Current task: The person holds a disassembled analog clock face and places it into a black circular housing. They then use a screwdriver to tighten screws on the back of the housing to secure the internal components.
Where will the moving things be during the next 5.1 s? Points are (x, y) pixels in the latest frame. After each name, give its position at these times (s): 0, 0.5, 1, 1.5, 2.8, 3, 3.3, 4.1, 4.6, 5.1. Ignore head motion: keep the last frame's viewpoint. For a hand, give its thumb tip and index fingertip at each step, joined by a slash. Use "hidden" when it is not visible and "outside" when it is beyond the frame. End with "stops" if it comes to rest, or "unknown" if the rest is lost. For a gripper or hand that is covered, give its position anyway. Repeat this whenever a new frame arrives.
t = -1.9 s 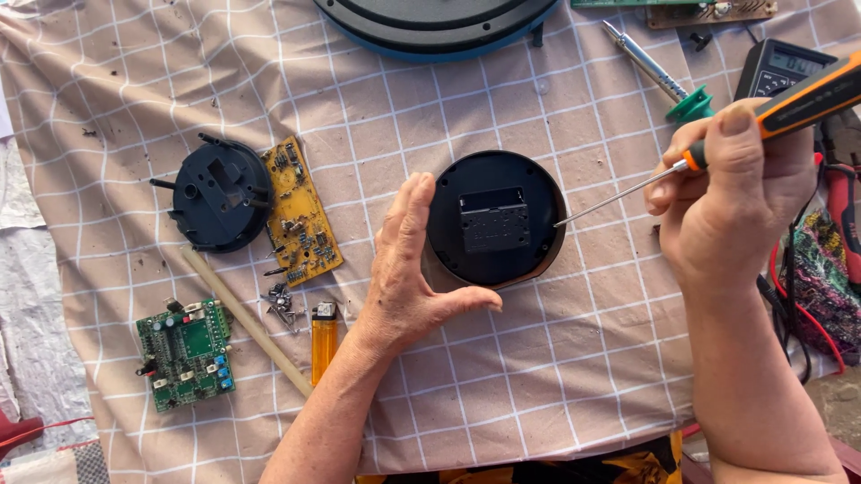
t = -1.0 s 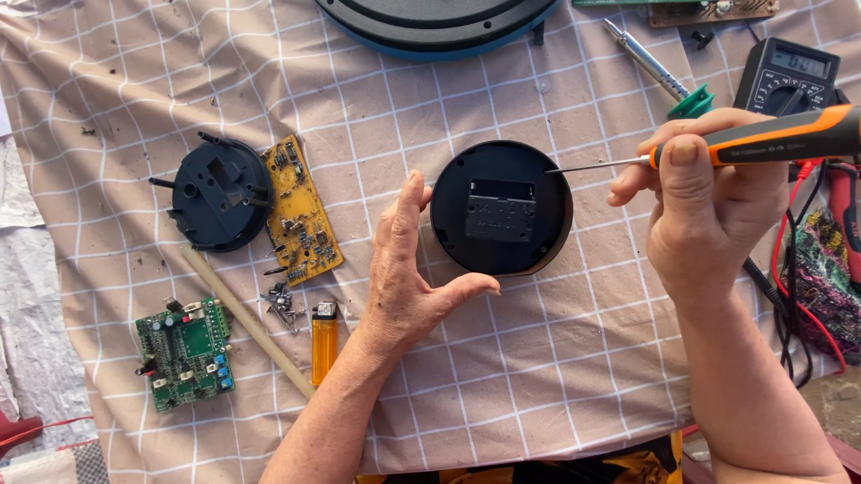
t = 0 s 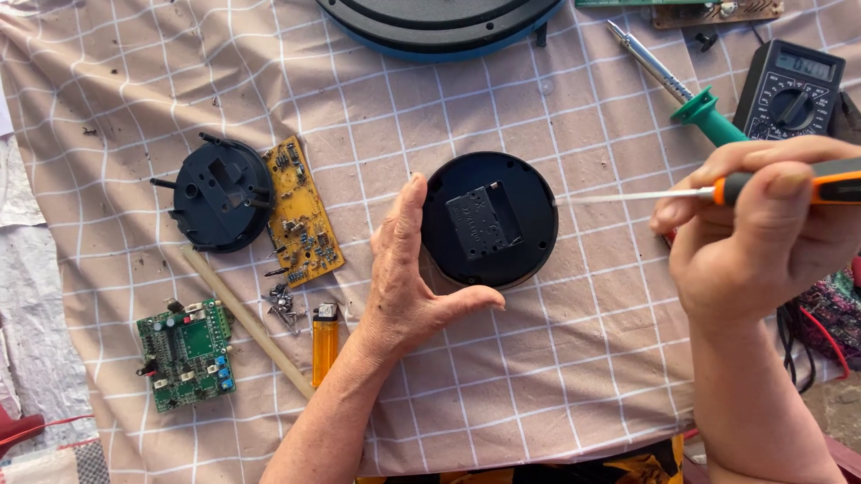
black round clock housing: (488, 221) (512, 243) (521, 250) (524, 251) (526, 249) (527, 249) (529, 249) (537, 229) stops
orange and black screwdriver: (740, 190) (678, 181) (661, 183) (638, 184) (664, 165) (669, 169) (682, 192) (780, 180) (747, 159) (714, 159)
left hand: (497, 306)/(418, 187) (495, 324)/(433, 191) (499, 326)/(449, 198) (501, 326)/(452, 198) (501, 327)/(463, 198) (503, 327)/(471, 205) (503, 327)/(471, 204) (498, 300)/(481, 248) (500, 298)/(489, 260) (499, 298)/(488, 264)
right hand: (787, 166)/(757, 171) (658, 179)/(646, 169) (613, 182)/(613, 176) (590, 186)/(592, 173) (646, 160)/(632, 152) (650, 165)/(633, 161) (671, 192)/(648, 190) (847, 151)/(796, 174) (693, 144)/(692, 154) (651, 155)/(667, 154)

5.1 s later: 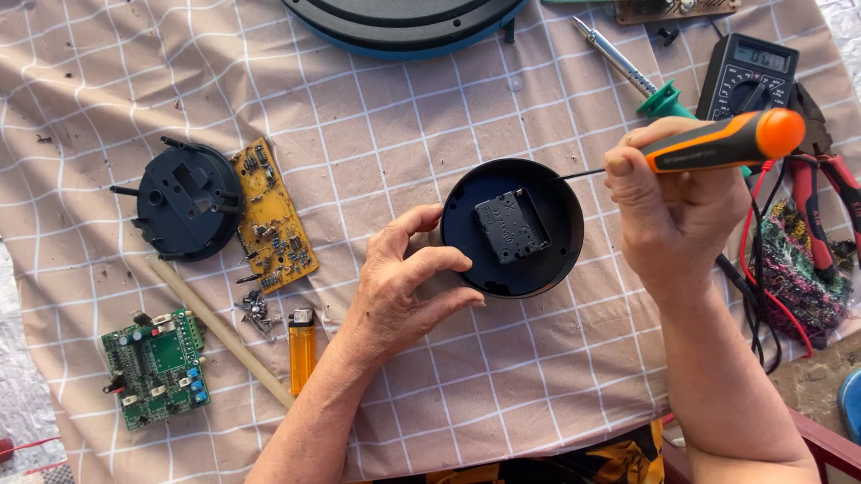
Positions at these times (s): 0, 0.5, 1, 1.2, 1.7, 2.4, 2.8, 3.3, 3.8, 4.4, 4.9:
black round clock housing: (511, 227) (514, 228) (517, 226) (513, 224) (479, 199) (467, 201) (465, 209) (466, 207) stops
orange and black screwdriver: (679, 153) (700, 154) (701, 158) (706, 157) (707, 185) (681, 176) (683, 182) (674, 196) (668, 160) (697, 195) (681, 191)
left hand: (479, 298)/(466, 265) (483, 301)/(472, 259) (486, 298)/(474, 264) (487, 293)/(473, 264) (477, 278)/(451, 251) (446, 254)/(429, 249) (411, 238)/(382, 197) (475, 287)/(394, 185) stops
right hand: (620, 151)/(635, 150) (646, 142)/(652, 148) (661, 149)/(670, 146) (675, 146)/(675, 150) (721, 170)/(704, 169) (634, 181)/(634, 179) (640, 182)/(644, 166) (617, 196)/(630, 177) (631, 159)/(626, 148) (660, 185)/(652, 177) (646, 187)/(632, 193)

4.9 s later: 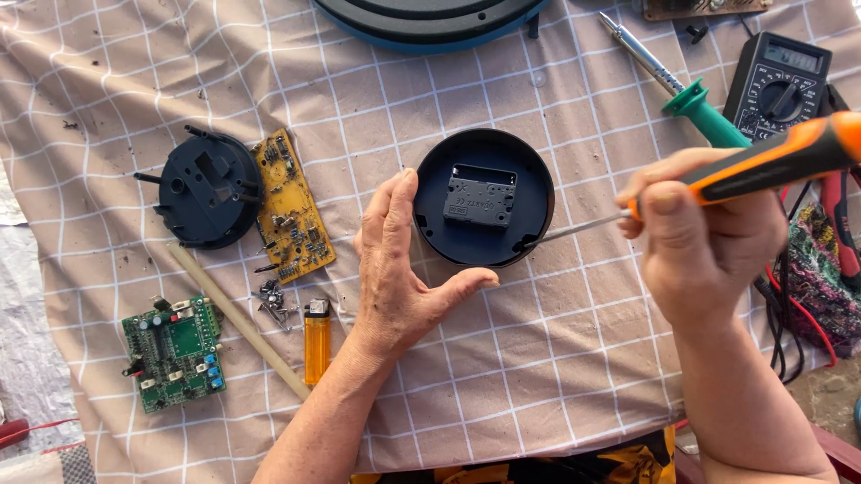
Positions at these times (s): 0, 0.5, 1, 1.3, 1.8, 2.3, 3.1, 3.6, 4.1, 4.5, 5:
black round clock housing: (483, 198) (480, 189) (487, 201) (496, 239) (500, 261) (508, 260) (507, 254) (508, 258) (509, 259) (525, 266) (530, 282)
orange and black screwdriver: (700, 187) (719, 201) (637, 217) (697, 197) (718, 199) (690, 177) (716, 179) (712, 199) (730, 192) (728, 181) (696, 181)
left hand: (491, 281)/(409, 179) (469, 256)/(405, 181) (440, 238)/(394, 179) (442, 249)/(414, 183) (440, 245)/(425, 195) (464, 267)/(436, 197) (464, 268)/(454, 200) (466, 265)/(454, 204) (447, 252)/(425, 205) (452, 248)/(434, 197) (467, 266)/(450, 202)
right hand: (664, 182)/(649, 189) (708, 199)/(693, 187) (594, 235)/(588, 211) (699, 187)/(677, 181) (672, 193)/(662, 191) (639, 181)/(640, 178) (685, 178)/(681, 167) (670, 198)/(674, 181) (731, 178)/(708, 178) (741, 163)/(716, 166) (716, 172)/(689, 161)

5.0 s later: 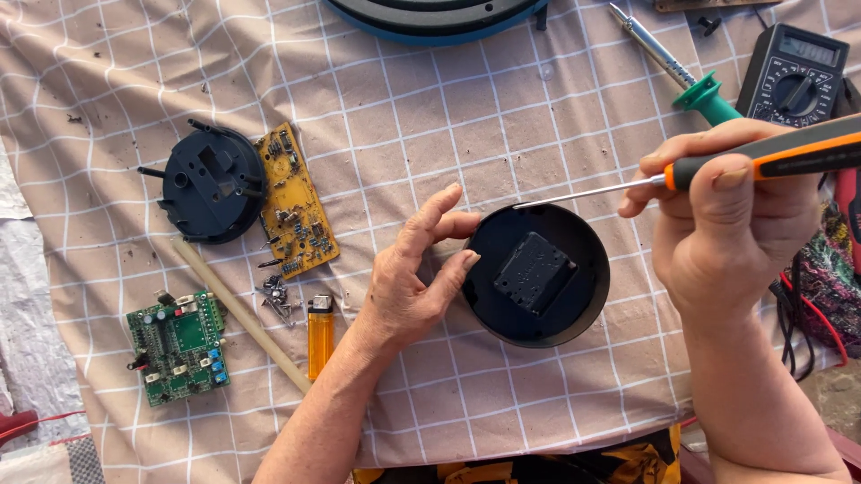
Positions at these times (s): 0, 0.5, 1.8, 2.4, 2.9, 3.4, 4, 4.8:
black round clock housing: (534, 274) (536, 276) (529, 293) (486, 236) (489, 227) (488, 211) (493, 206) (494, 203)
orange and black screwdriver: (706, 171) (667, 205) (714, 170) (731, 195) (668, 199) (697, 181) (698, 163) (710, 140)
left hand: (470, 258)/(453, 193) (460, 257)/(460, 198) (470, 261)/(491, 240) (418, 240)/(440, 203) (441, 232)/(435, 196) (452, 236)/(440, 208) (454, 235)/(442, 201) (452, 230)/(447, 199)
right hand: (727, 161)/(698, 150) (626, 221)/(623, 191) (667, 180)/(652, 184) (763, 185)/(731, 180) (624, 215)/(627, 202) (645, 192)/(658, 177) (658, 165)/(660, 167) (693, 137)/(676, 142)

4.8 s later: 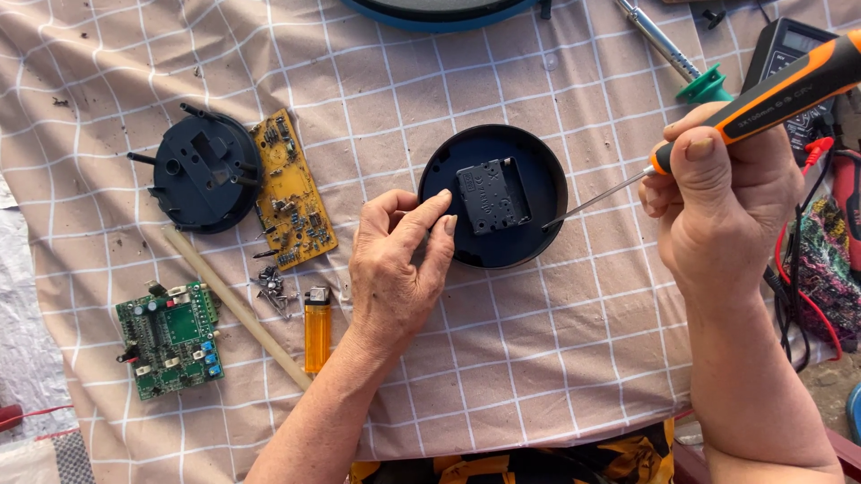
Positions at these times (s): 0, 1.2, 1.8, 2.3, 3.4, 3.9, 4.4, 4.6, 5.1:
orange and black screwdriver: (713, 134) (701, 153) (698, 158) (690, 171) (685, 161) (710, 126) (713, 118) (710, 120) (707, 127)
left hand: (449, 223)/(445, 192) (458, 233)/(455, 218) stops
right hand: (696, 131)/(678, 137) (655, 151)/(662, 134) (649, 156)/(662, 137) (640, 176)/(625, 185) (630, 160)/(646, 139) (676, 126)/(670, 117) (699, 112)/(685, 108) (701, 112)/(690, 108) (698, 124)/(684, 118)

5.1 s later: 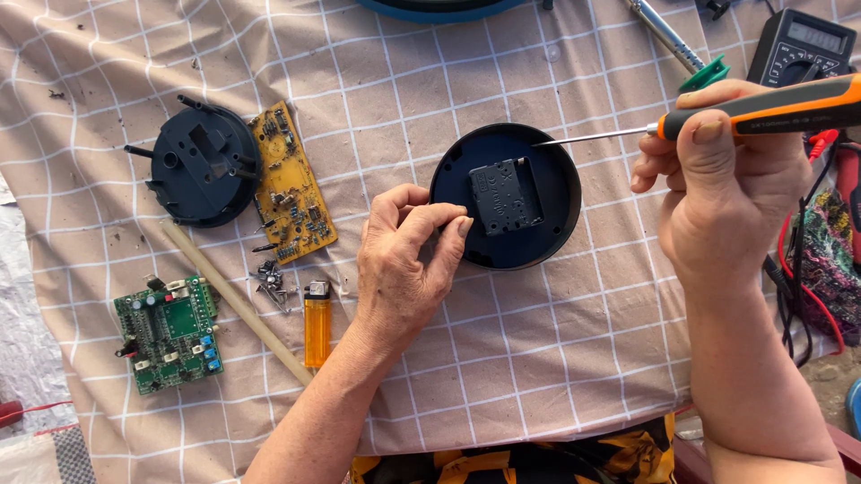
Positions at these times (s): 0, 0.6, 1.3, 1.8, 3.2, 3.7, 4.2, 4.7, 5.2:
black round clock housing: (504, 196) (506, 201) (488, 188) (517, 159) (477, 163) (477, 168) (485, 164) (489, 164) (480, 164)
orange and black screwdriver: (713, 120) (719, 119) (704, 132) (700, 130) (694, 127) (692, 122) stops
left hand: (461, 226)/(461, 210) (468, 229)/(456, 219) (461, 220)/(437, 210) (461, 241)/(470, 198) (447, 210)/(434, 196) (450, 213)/(437, 193) (459, 224)/(449, 205) (483, 248)/(474, 230) (487, 246)/(470, 220)
right hand: (704, 116)/(689, 112) (737, 108)/(711, 106) (717, 112)/(682, 132) (714, 109)/(682, 126) (690, 109)/(667, 126) (691, 104)/(668, 118) (691, 101)/(669, 117) stops

